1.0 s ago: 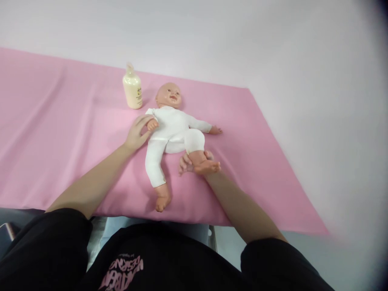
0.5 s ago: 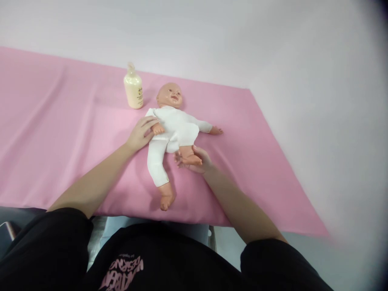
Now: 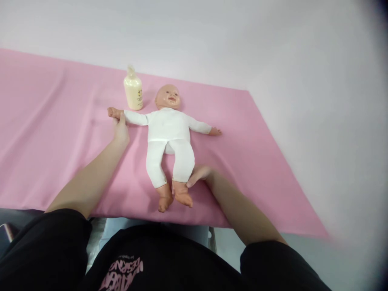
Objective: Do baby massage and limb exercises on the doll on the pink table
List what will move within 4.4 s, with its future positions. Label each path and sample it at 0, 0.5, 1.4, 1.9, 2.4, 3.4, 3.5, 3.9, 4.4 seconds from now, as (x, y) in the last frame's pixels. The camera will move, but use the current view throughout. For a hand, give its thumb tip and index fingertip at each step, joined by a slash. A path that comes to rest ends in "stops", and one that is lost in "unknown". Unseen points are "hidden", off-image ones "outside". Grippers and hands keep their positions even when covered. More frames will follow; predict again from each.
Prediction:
right hand: (189, 188)/(178, 190) (196, 197)/(180, 195) (201, 146)/(187, 158) (185, 188)/(176, 186) unknown

